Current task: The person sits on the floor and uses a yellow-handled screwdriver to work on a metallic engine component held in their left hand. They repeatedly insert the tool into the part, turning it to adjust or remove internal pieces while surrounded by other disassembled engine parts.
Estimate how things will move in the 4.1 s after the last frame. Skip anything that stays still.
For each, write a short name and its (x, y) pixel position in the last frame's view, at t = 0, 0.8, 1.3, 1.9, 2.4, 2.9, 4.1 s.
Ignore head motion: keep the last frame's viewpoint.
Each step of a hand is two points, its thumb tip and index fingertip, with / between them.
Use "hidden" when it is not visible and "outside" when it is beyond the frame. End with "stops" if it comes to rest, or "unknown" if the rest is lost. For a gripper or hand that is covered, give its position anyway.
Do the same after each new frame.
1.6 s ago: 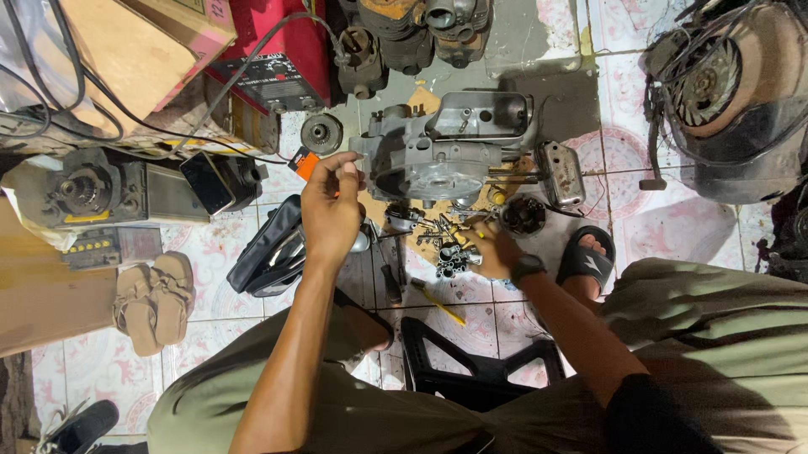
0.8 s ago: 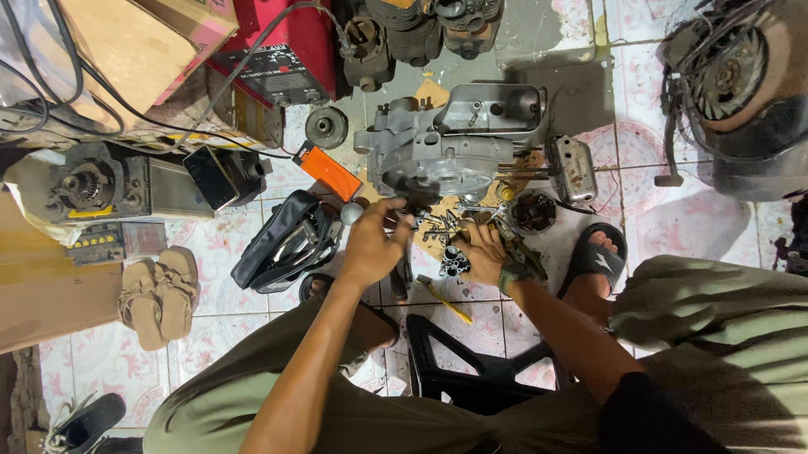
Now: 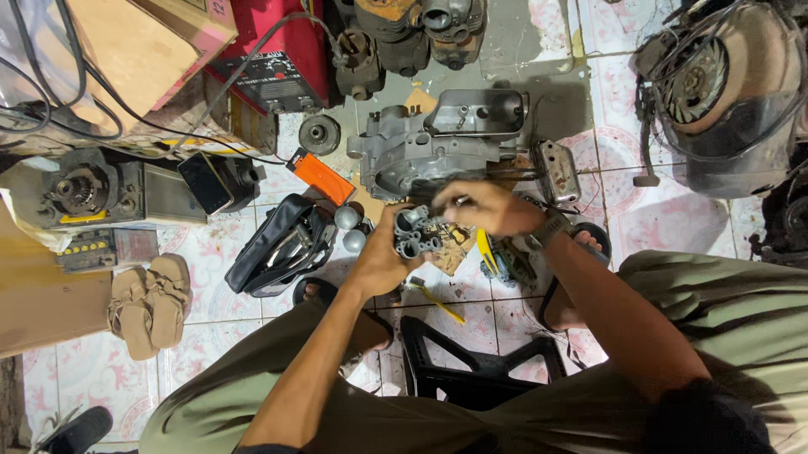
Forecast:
grey metal carburetor body: (417, 233) (415, 223) (448, 234) (464, 231) stops
yellow and black screwdriver: (458, 235) (464, 223) (560, 185) (535, 210) (526, 209) (519, 212) (509, 213)
left hand: (424, 257)/(411, 210) (432, 244)/(410, 184) (456, 257)/(434, 184) (482, 260)/(461, 190) stops
right hand: (447, 215)/(433, 209) (464, 247)/(460, 240) (551, 188)/(546, 158) (551, 251)/(521, 200) (532, 242)/(512, 203) (520, 227)/(504, 199) (507, 237)/(487, 194)

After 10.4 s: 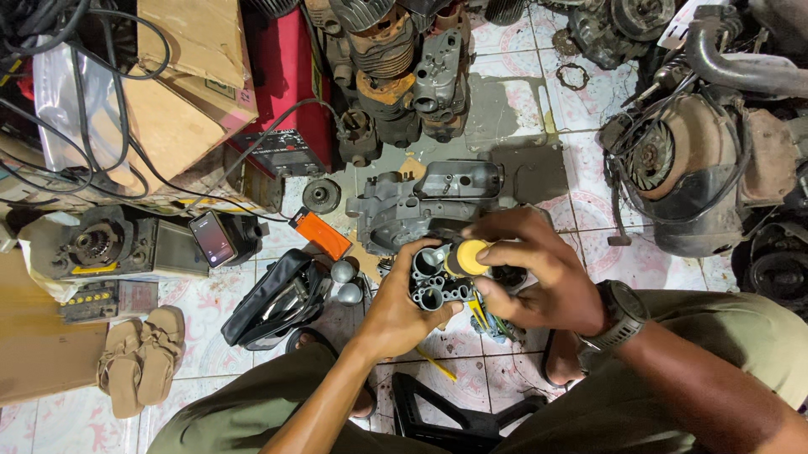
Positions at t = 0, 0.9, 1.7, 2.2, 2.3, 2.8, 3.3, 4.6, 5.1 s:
yellow and black screwdriver: (468, 259) (469, 261) (481, 275) (489, 288) (489, 288) (487, 290) (488, 291) (493, 300) (498, 303)
right hand: (479, 281)/(478, 259) (484, 282)/(473, 257) (482, 297)/(466, 259) (472, 299)/(469, 275) (471, 298)/(472, 276) (468, 294)/(469, 277) (465, 293)/(468, 275) (470, 307)/(471, 287) (478, 307)/(475, 289)

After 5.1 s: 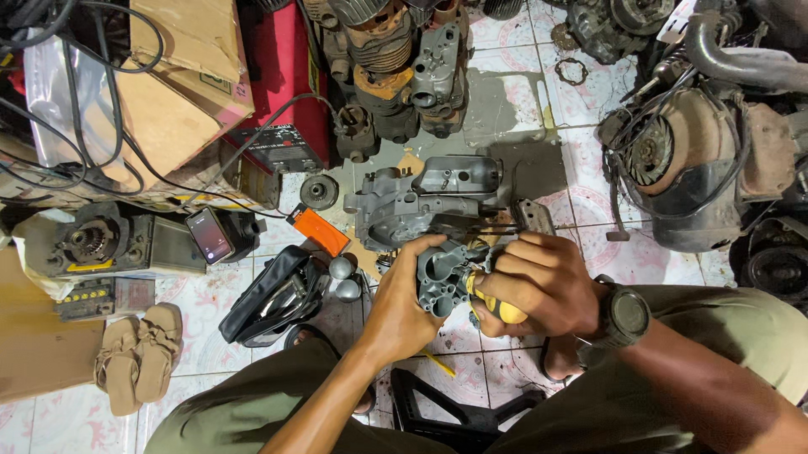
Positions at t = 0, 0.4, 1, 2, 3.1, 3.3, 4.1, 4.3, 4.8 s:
grey metal carburetor body: (442, 279) (435, 275) (432, 276) (431, 280) (426, 265) (426, 253) (410, 247) (415, 251) (416, 253)
yellow and black screwdriver: (497, 298) (509, 290) (529, 231) (524, 222) (511, 252) (511, 253) (511, 261) (507, 261) (504, 263)
left hand: (444, 310)/(441, 236) (441, 305)/(431, 231) (445, 300)/(426, 226) (442, 306)/(423, 230) (442, 300)/(407, 223) (446, 293)/(401, 212) (367, 231)/(428, 216) (371, 231)/(424, 212) (378, 239)/(419, 222)
right hand: (477, 301)/(474, 283) (488, 294)/(490, 276) (530, 234)/(551, 215) (519, 233)/(523, 198) (477, 255)/(471, 232) (474, 252)/(473, 233) (500, 280)/(500, 241) (498, 278)/(494, 244) (489, 280)/(488, 251)

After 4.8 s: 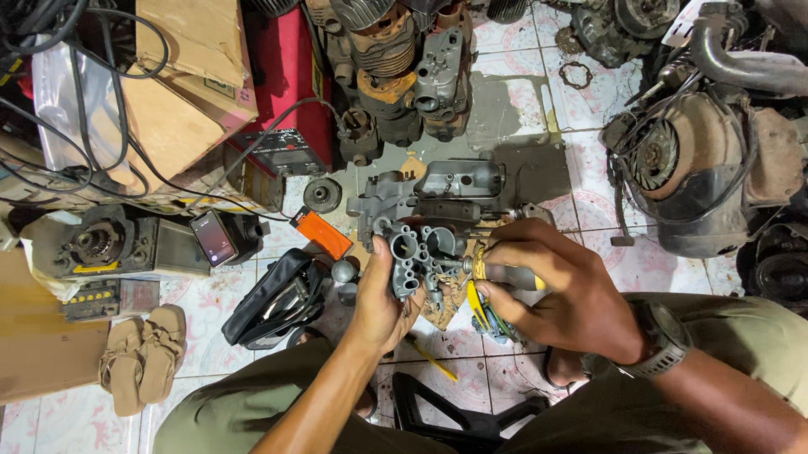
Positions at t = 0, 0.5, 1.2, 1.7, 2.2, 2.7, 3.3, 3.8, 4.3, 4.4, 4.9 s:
yellow and black screwdriver: (504, 270) (500, 270) (488, 270) (486, 276) (483, 257) (474, 260) (469, 250) (469, 258) (475, 252) (474, 251) (471, 258)
left hand: (378, 244)/(420, 227) (396, 247)/(413, 218) (403, 245)/(391, 216) (403, 251)/(391, 217) (389, 242)/(426, 233) (390, 244)/(441, 239) (388, 242)/(445, 236) (390, 244)/(444, 241) (392, 244)/(449, 247) (391, 242)/(449, 243) (392, 243)/(446, 254)
right hand: (488, 287)/(487, 258) (479, 280)/(482, 258) (467, 287)/(471, 258) (467, 291)/(468, 264) (467, 281)/(475, 235) (463, 291)/(465, 239) (489, 274)/(468, 224) (471, 285)/(464, 236) (479, 271)/(477, 232) (490, 273)/(479, 219) (464, 288)/(464, 239)

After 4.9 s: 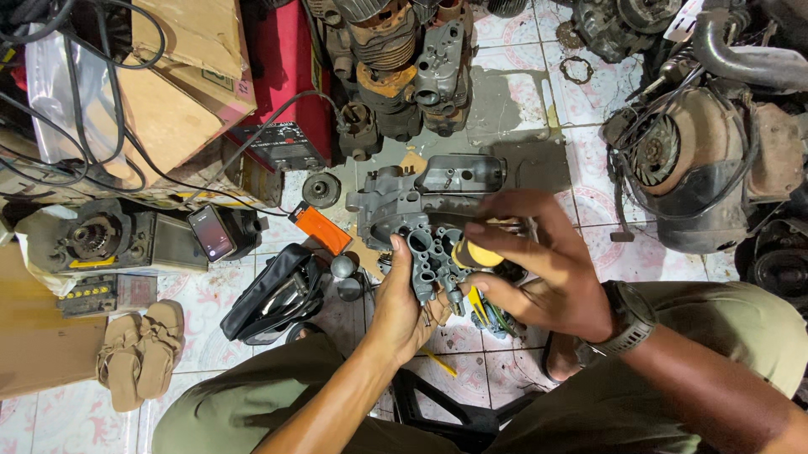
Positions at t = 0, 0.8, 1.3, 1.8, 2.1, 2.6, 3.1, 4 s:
right hand: (470, 282)/(471, 233) (481, 266)/(482, 213) (494, 262)/(477, 210) (466, 277)/(468, 227) (464, 285)/(466, 230) (482, 260)/(484, 209) (475, 275)/(470, 216) (476, 263)/(486, 207)

